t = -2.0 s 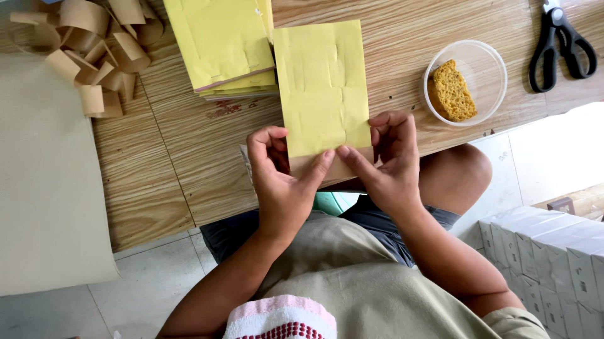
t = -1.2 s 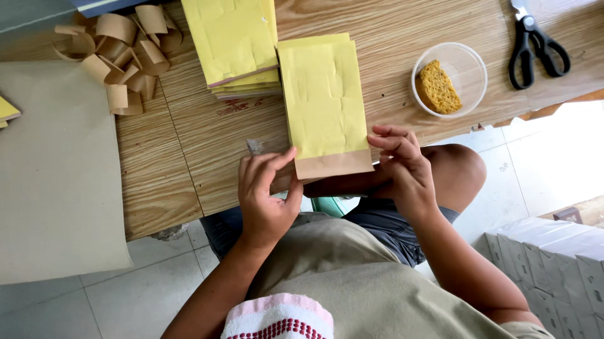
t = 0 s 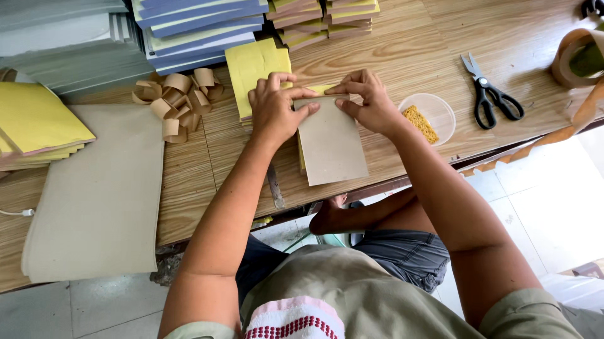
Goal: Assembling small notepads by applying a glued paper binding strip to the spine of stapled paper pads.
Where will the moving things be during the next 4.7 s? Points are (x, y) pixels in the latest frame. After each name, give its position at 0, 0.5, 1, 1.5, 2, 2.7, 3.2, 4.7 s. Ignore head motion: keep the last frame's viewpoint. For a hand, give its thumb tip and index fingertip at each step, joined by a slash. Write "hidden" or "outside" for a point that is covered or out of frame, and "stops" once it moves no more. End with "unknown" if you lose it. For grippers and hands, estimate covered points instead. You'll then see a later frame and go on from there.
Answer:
yellow notepad with grey back: (332, 140) (330, 142) (327, 141) (324, 140) (375, 129) (338, 150) (343, 167) (377, 171)
black-handled scissors: (486, 89) (486, 89) (486, 89) (486, 89) (486, 89) (486, 89) (486, 89) (512, 84)
brown paper binding strip: (322, 98) (322, 99) (321, 100) (321, 99) (324, 111) (323, 110) (339, 120) (335, 142)
left hand: (315, 107)/(312, 96) (322, 118)/(319, 94) (314, 124)/(299, 87) (323, 130)/(295, 90) (310, 138)/(296, 105) (296, 125)/(300, 116) (288, 120)/(309, 111) (338, 147)/(341, 140)
right hand: (339, 104)/(332, 91) (330, 124)/(320, 97) (333, 129)/(343, 86) (313, 191)/(323, 131) (409, 126)/(402, 124) (359, 179)/(357, 174) (358, 202)/(349, 201) (516, 109)/(530, 104)

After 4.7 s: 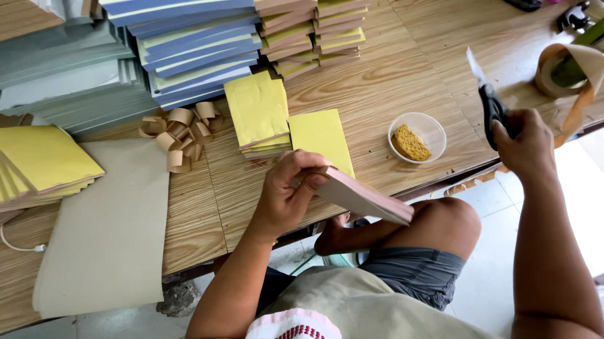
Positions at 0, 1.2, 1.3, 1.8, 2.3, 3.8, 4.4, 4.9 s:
yellow notepad with grey back: (361, 196) (362, 219) (353, 237) (334, 271) (335, 273) (365, 194) (362, 193) (365, 184)
black-handled scissors: (491, 102) (406, 180) (411, 180) (403, 197) (401, 198) (395, 177) (396, 175) (411, 152)
left hand: (322, 176)/(325, 168) (328, 185)/(335, 176) (332, 186)/(338, 180) (340, 210)/(350, 207) (340, 208)/(352, 207) (333, 165)/(334, 155) (330, 162)/(331, 153) (329, 161)/(328, 153)
right hand: (497, 124)/(511, 119) (416, 192)/(426, 183) (414, 204)/(428, 171) (423, 200)/(434, 190) (417, 204)/(430, 189) (414, 189)/(432, 180) (413, 186)/(432, 177) (415, 165)/(440, 166)

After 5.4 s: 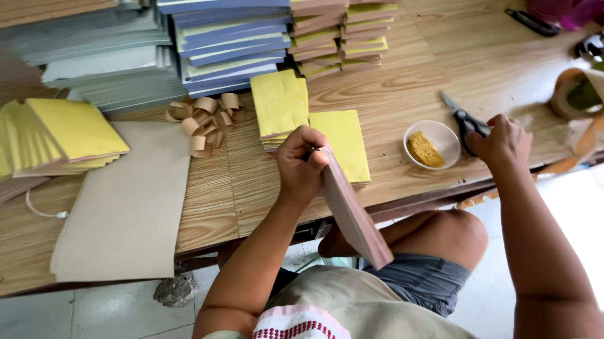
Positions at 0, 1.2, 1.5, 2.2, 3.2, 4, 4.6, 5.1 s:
yellow notepad with grey back: (352, 209) (336, 170) (334, 171) (378, 88) hidden hidden hidden hidden
brown paper binding strip: hidden (336, 133) (327, 131) (357, 37) hidden hidden hidden hidden
brown paper binding strip: hidden hidden hidden hidden hidden (262, 98) (477, 140) (439, 149)
left hand: (323, 155)/(324, 149) (323, 135)/(320, 129) (315, 129)/(317, 129) (253, 139)/(264, 119) (263, 144)/(254, 134) (265, 98)/(270, 90) (480, 124)/(470, 125) (435, 142)/(439, 123)
right hand: (472, 133)/(491, 124) (349, 186)/(348, 178) (354, 195)/(354, 183) (408, 113)/(414, 98) (328, 179)/(329, 159) (387, 172)/(404, 145) (487, 154)/(493, 156) (441, 152)/(447, 145)

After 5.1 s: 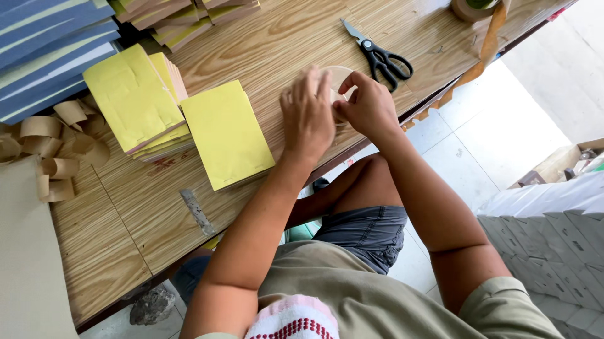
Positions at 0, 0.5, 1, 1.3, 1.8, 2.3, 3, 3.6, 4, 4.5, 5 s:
brown paper binding strip: (336, 102) (356, 120) (343, 81) (329, 111) (366, 132) (298, 190) (246, 180) (252, 180) (247, 176) (242, 176) (249, 189)
left hand: (328, 96)/(326, 71) (350, 125)/(355, 110) (351, 90)/(343, 100) (345, 125)/(313, 83) (349, 133)/(355, 115) (271, 197)/(268, 194) (220, 185)/(209, 184) (220, 184)/(212, 184) (209, 173)/(196, 176) (196, 178)/(200, 173) (229, 201)/(227, 192)
right hand: (340, 103)/(344, 93) (365, 124)/(365, 113) (352, 111)/(370, 76) (347, 120)/(353, 102) (379, 135)/(377, 123) (326, 182)/(331, 172) (275, 164)/(284, 148) (280, 160)/(291, 147) (274, 150)/(280, 144) (273, 149)/(273, 139) (271, 186)/(262, 172)

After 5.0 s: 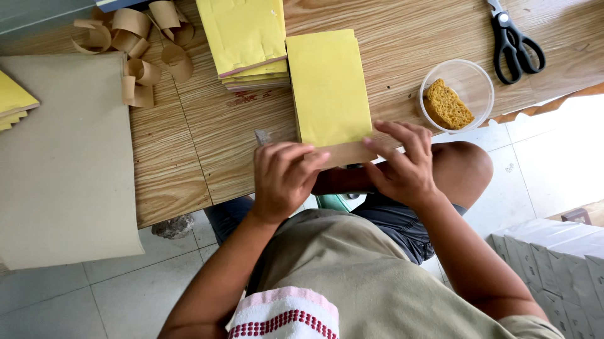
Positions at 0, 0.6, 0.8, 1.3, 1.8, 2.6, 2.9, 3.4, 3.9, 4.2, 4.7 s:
yellow notepad with grey back: (330, 96) (351, 142) (341, 126) (339, 125) (339, 127) (335, 124) (339, 126) outside hidden hidden hidden
brown paper binding strip: (343, 153) (352, 80) (335, 67) (330, 69) (328, 73) (324, 73) (320, 75) hidden hidden hidden hidden
left hand: (318, 159)/(327, 151) (343, 93)/(343, 82) (323, 76)/(317, 67) (321, 78)/(293, 73) (324, 110)/(294, 71) (318, 114)/(287, 74) (323, 120)/(284, 76) (236, 105)/(222, 88) (222, 96)/(204, 83) (225, 89)/(188, 65) (173, 72)/(166, 51)
right hand: (363, 156)/(364, 140) (375, 86)/(370, 70) (348, 72)/(344, 60) (345, 74)/(359, 60) (343, 106)/(357, 62) (327, 175)/(308, 151) (342, 173)/(319, 151) outside outside outside (353, 58)/(359, 5)

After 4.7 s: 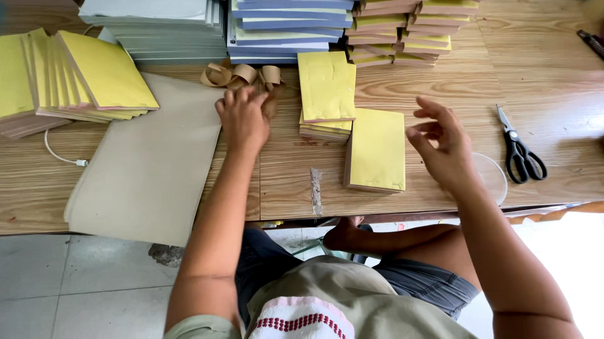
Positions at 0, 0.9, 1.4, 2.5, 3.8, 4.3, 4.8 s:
brown paper binding strip: (267, 104) (493, 191) (478, 189) (482, 175) (404, 214) (381, 192) (381, 191)
left hand: (264, 113)/(266, 98) (494, 181)/(482, 174) (483, 223)/(484, 175) (477, 176)/(476, 153) (392, 208)/(384, 199) (362, 185)/(349, 181) (363, 182)/(349, 181)
right hand: (411, 132)/(422, 100) (499, 196)/(508, 188) (478, 188)/(489, 183) (489, 191)/(504, 182) (424, 220)/(437, 209) (404, 191)/(415, 181) (404, 187)/(414, 179)

